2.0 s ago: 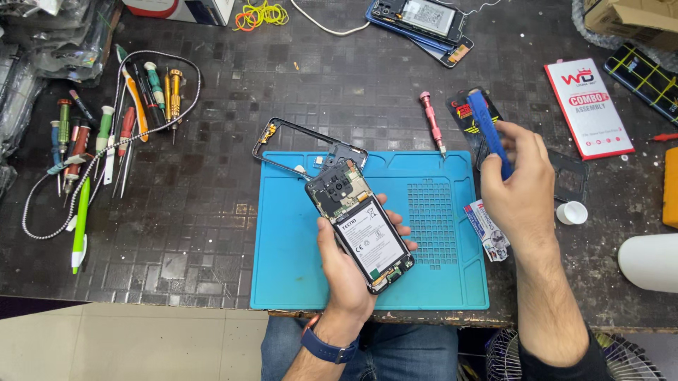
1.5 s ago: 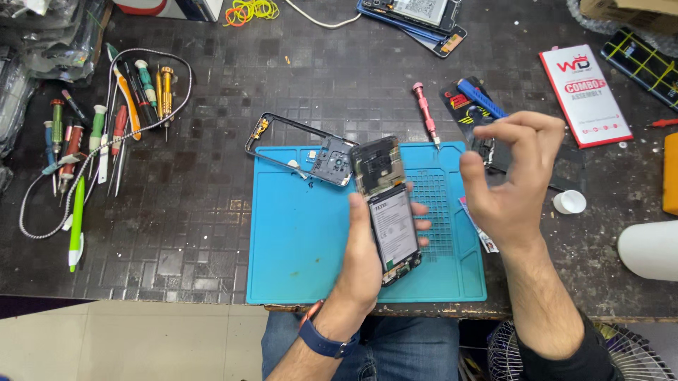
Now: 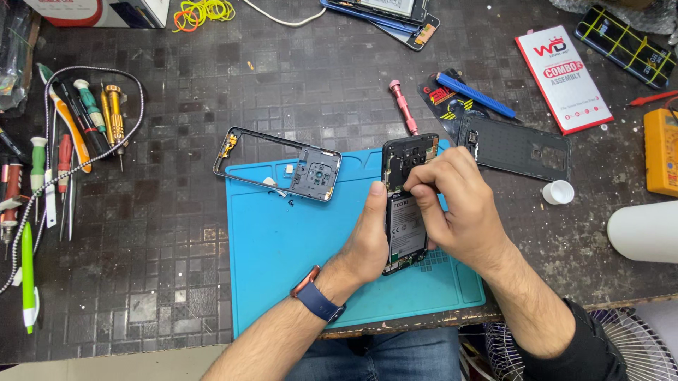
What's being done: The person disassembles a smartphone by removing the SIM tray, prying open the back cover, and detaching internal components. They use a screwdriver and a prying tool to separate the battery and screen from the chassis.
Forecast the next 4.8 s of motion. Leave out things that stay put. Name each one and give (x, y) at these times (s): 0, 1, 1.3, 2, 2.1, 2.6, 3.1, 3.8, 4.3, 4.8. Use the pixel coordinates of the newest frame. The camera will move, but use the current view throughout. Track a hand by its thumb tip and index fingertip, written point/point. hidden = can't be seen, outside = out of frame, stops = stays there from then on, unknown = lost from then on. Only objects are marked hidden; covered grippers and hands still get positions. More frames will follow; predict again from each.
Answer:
opened black Tecno smartphone: (409, 205) (389, 192) (395, 193) (406, 200) (405, 200) (403, 200) (408, 201) (403, 196) (373, 181) (346, 170)
left hand: (374, 183)/(433, 208) (348, 165)/(421, 170) (354, 170)/(424, 176) (369, 179)/(430, 186) (368, 178)/(431, 185) (367, 177)/(430, 186) (369, 179)/(432, 187) (364, 176)/(427, 182) (330, 161)/(401, 159) (297, 158)/(372, 142)
right hand: (413, 184)/(417, 181) (432, 169)/(431, 165) (418, 178)/(416, 166) (427, 172)/(427, 168) (426, 172)/(426, 168) (423, 175)/(424, 169) (434, 172)/(434, 169) (431, 179)/(431, 174) (418, 194)/(416, 178) (401, 216)/(410, 204)

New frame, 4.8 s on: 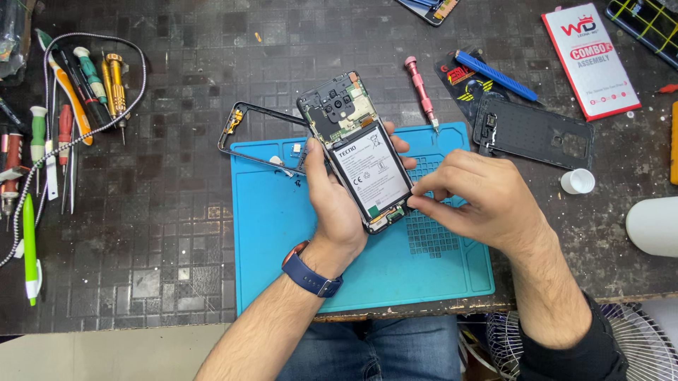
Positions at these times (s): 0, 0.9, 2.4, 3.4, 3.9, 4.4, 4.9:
left hand: (305, 138)/(385, 123) (299, 138)/(374, 126) (297, 134)/(379, 120) (305, 142)/(374, 132) stops
right hand: (413, 202)/(422, 190) (402, 204)/(397, 191) (402, 197)/(402, 187) (402, 212)/(406, 203) (397, 211)/(405, 206) (402, 208)/(406, 199) (407, 207)/(407, 195)

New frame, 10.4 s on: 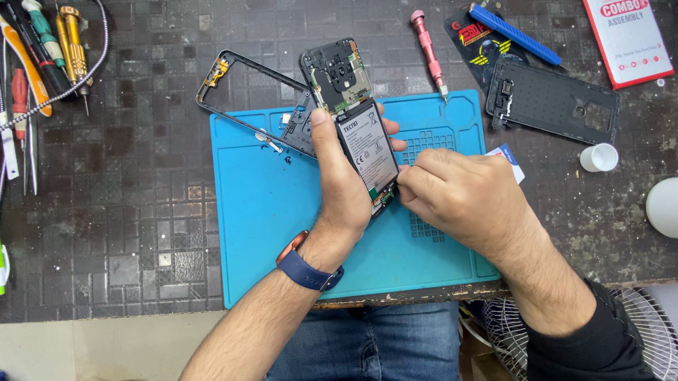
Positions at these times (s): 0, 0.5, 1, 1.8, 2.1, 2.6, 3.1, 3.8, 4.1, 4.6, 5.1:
opened black Tecno smartphone: (355, 127) (357, 126) (347, 128) (350, 127) (349, 127) (346, 128) (345, 130) (345, 130) (343, 129) stops
left hand: (311, 116)/(381, 110) (316, 114)/(386, 111) (301, 108)/(380, 107) (306, 107)/(383, 106) (304, 107)/(383, 107) (302, 107)/(380, 107) (300, 109)/(377, 107) (302, 108)/(379, 107) (298, 108)/(376, 108) stops
right hand: (404, 187)/(416, 183) (405, 181)/(411, 173) (422, 175)/(427, 169) (425, 152)/(437, 124) (403, 181)/(418, 168) (403, 187)/(408, 174) (402, 179)/(411, 167) (402, 182)/(411, 166) (399, 186)/(399, 169) (396, 184)/(396, 171) (397, 180)/(402, 168)

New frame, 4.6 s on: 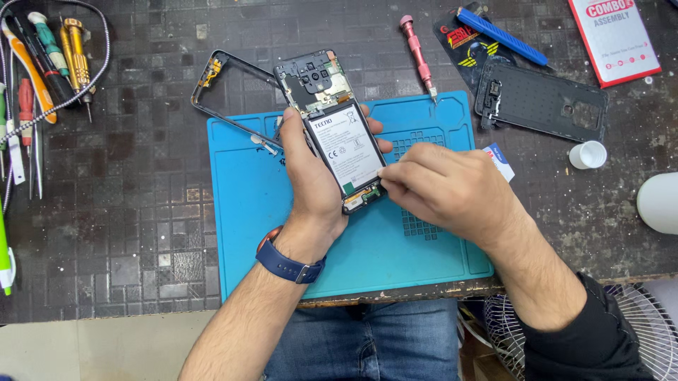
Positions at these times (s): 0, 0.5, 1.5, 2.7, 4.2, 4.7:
opened black Tecno smartphone: (333, 131) (333, 132) (329, 130) (333, 131) (323, 117) (337, 116)
left hand: (289, 109)/(362, 107) (289, 113)/(364, 107) (284, 117)/(359, 107) (286, 114)/(364, 106) (280, 129)/(342, 90) (305, 107)/(326, 103)
right hand: (390, 184)/(389, 171) (391, 180)/(396, 169) (386, 181)/(388, 168) (389, 174)/(395, 158) (377, 246)/(381, 232) (423, 193)/(427, 182)

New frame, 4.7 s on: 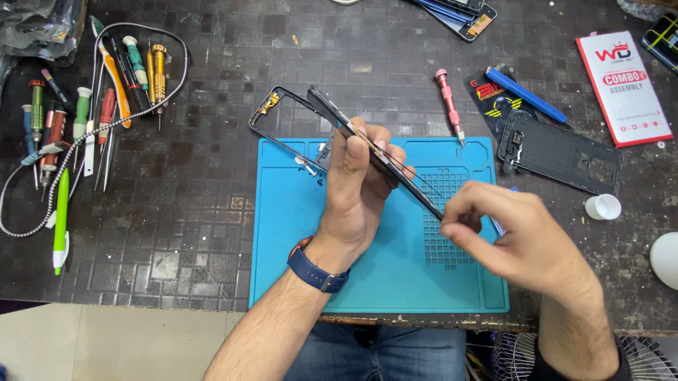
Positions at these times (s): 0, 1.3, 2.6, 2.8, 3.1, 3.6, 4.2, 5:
opened black Tecno smartphone: (379, 155) (437, 165) (399, 181) (399, 183) (400, 188) (427, 211) (437, 222) (440, 238)
blue utility knife: (527, 95) (527, 95) (527, 95) (528, 97) (603, 71) (575, 116) (607, 142) (599, 186)
left hand: (354, 145)/(369, 142) (430, 167)/(420, 150) (407, 152)/(408, 138) (405, 152)/(407, 139) (408, 158)/(415, 148) (414, 156)/(458, 177) (405, 179)/(476, 187) (418, 189)/(479, 184)
right hand: (447, 231)/(452, 221) (464, 182)/(474, 178) (531, 113)/(550, 84) (528, 111)/(536, 103) (590, 94)/(588, 93) (530, 119)/(533, 105) (518, 159)/(536, 154) (481, 187)/(534, 179)

